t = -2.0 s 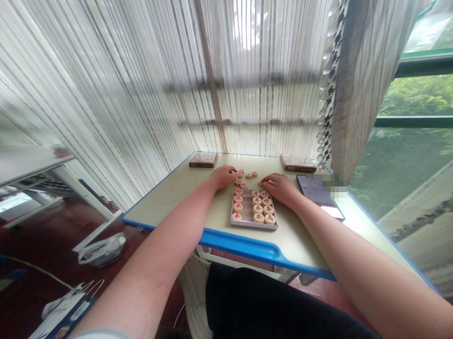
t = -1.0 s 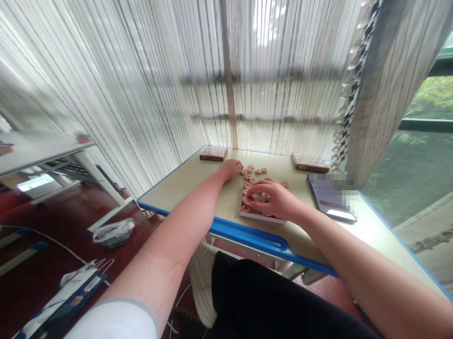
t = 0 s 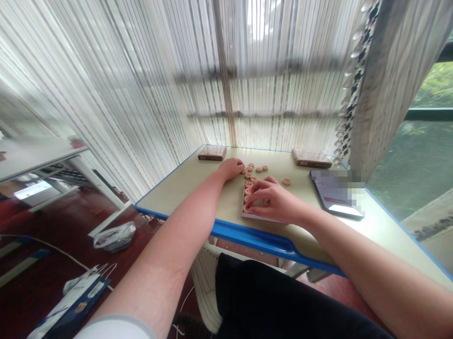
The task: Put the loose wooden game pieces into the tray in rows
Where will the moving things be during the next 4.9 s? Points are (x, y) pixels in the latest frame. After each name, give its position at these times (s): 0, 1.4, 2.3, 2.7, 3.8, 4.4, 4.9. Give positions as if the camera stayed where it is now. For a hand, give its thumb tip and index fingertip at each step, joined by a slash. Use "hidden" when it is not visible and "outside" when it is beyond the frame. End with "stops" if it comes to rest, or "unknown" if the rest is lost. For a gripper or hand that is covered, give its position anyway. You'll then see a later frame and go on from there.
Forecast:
round wooden chess piece: (243, 170) (260, 174) (257, 193) (256, 191) stops
left hand: (244, 166)/(244, 169) (253, 153)/(251, 160) (249, 161)/(245, 167) (251, 159)/(246, 168) (248, 163)/(254, 166) (246, 164)/(251, 165) (255, 168)/(250, 169)
right hand: (249, 210)/(248, 209) (264, 176)/(264, 173) (257, 192)/(256, 190) (257, 192)/(256, 191) (258, 190)/(256, 188) (289, 177)/(285, 173) (286, 178)/(285, 172)

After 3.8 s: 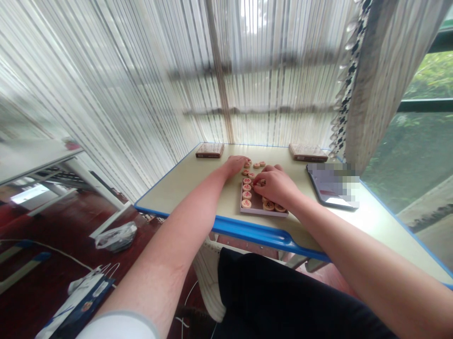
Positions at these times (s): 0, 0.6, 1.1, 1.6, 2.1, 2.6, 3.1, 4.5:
left hand: (246, 159)/(252, 163) (243, 161)/(249, 162) (252, 164)/(248, 166) (249, 166)/(246, 165) (250, 170)/(251, 168) (245, 167)/(249, 165) (249, 165)/(256, 162) (256, 168)/(257, 164)
right hand: (256, 185)/(254, 184) (286, 172)/(282, 168) (283, 173)/(282, 167) (279, 173)/(279, 170) (278, 172)/(278, 167) (277, 172)/(277, 169) (272, 172)/(274, 170) (272, 171)/(274, 169)

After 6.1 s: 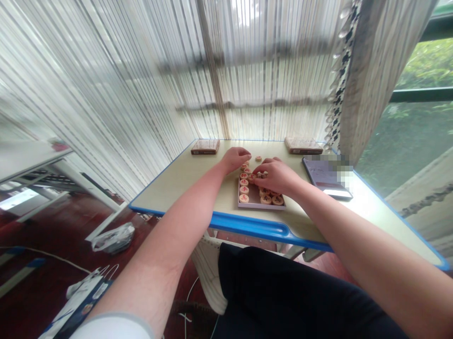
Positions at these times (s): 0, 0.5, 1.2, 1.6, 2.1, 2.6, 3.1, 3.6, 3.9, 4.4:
round wooden chess piece: (245, 169) (245, 169) (245, 169) (245, 169) (245, 169) (242, 165) (245, 161) (258, 161) (260, 162) (253, 184)
left hand: (252, 157)/(251, 156) (249, 158)/(248, 158) (245, 163)/(242, 162) (245, 163)/(243, 162) (248, 163)/(244, 157) (247, 161)/(241, 157) (247, 166)/(246, 161) (259, 163)/(257, 160) (258, 162)/(259, 158) (236, 152)/(240, 150)
right hand: (251, 179)/(253, 176) (252, 178)/(253, 176) (249, 179)/(255, 177) (250, 178)/(255, 176) (253, 174)/(256, 168) (270, 160)/(271, 156) (272, 160)/(272, 155) (262, 165)/(260, 158) (261, 164)/(260, 159) (254, 187)/(255, 184)

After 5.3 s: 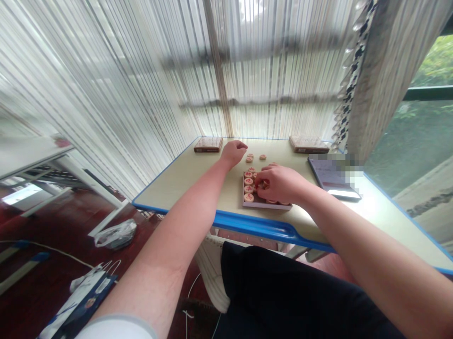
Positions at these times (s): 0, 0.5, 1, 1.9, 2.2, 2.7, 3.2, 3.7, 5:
round wooden chess piece: (249, 159) (249, 159) (248, 158) (252, 160) (260, 157) (264, 159) (260, 178) (257, 181) (257, 183)
left hand: (244, 150)/(247, 149) (244, 152)/(248, 151) (250, 161)/(253, 155) (255, 162)/(252, 158) (262, 160)/(258, 159) (264, 154)/(263, 154) (253, 148)/(251, 150) (254, 146)/(251, 150) (255, 149)/(251, 155)
right hand: (259, 189)/(259, 189) (258, 189)/(258, 188) (257, 185)/(257, 184) (273, 167)/(269, 168) (271, 164)/(268, 157) (268, 163)/(266, 158) (262, 184)/(258, 180) (260, 185)/(257, 180) (270, 184)/(264, 185)

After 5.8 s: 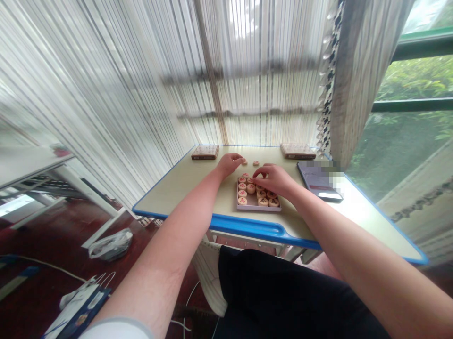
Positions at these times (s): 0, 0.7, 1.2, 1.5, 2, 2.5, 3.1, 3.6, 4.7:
round wooden chess piece: hidden (268, 171) (272, 174) (274, 174) (251, 192) (250, 198) stops
left hand: (247, 159)/(245, 162) (246, 170)/(244, 170) (244, 168)/(242, 168) (243, 167)/(241, 169) (243, 167)/(241, 169) (244, 167)/(241, 169) (244, 168)/(241, 169) (244, 168)/(241, 169) (247, 171)/(245, 167)
right hand: (254, 178)/(253, 178) (270, 169)/(270, 167) (272, 172)/(275, 172) (273, 173)/(275, 172) (251, 196)/(251, 195) (253, 200)/(256, 203) (251, 201)/(254, 203) (253, 199)/(253, 200) (253, 184)/(253, 183)

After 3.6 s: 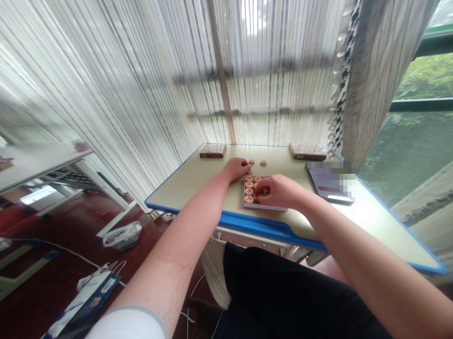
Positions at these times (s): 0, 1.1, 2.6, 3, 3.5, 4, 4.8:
round wooden chess piece: (249, 169) (251, 168) (263, 167) (263, 167) (266, 167) (257, 192) (257, 194)
left hand: (251, 167)/(249, 168) (254, 171)/(252, 166) (259, 168)/(262, 164) (260, 168)/(261, 165) (258, 162)/(259, 160) (249, 154)/(248, 157) (249, 154)/(248, 157)
right hand: (260, 197)/(259, 199) (260, 183)/(260, 182) (263, 169)/(266, 166) (261, 172)/(265, 167) (266, 171)/(267, 166) (257, 195)/(262, 190) (257, 195)/(262, 192)

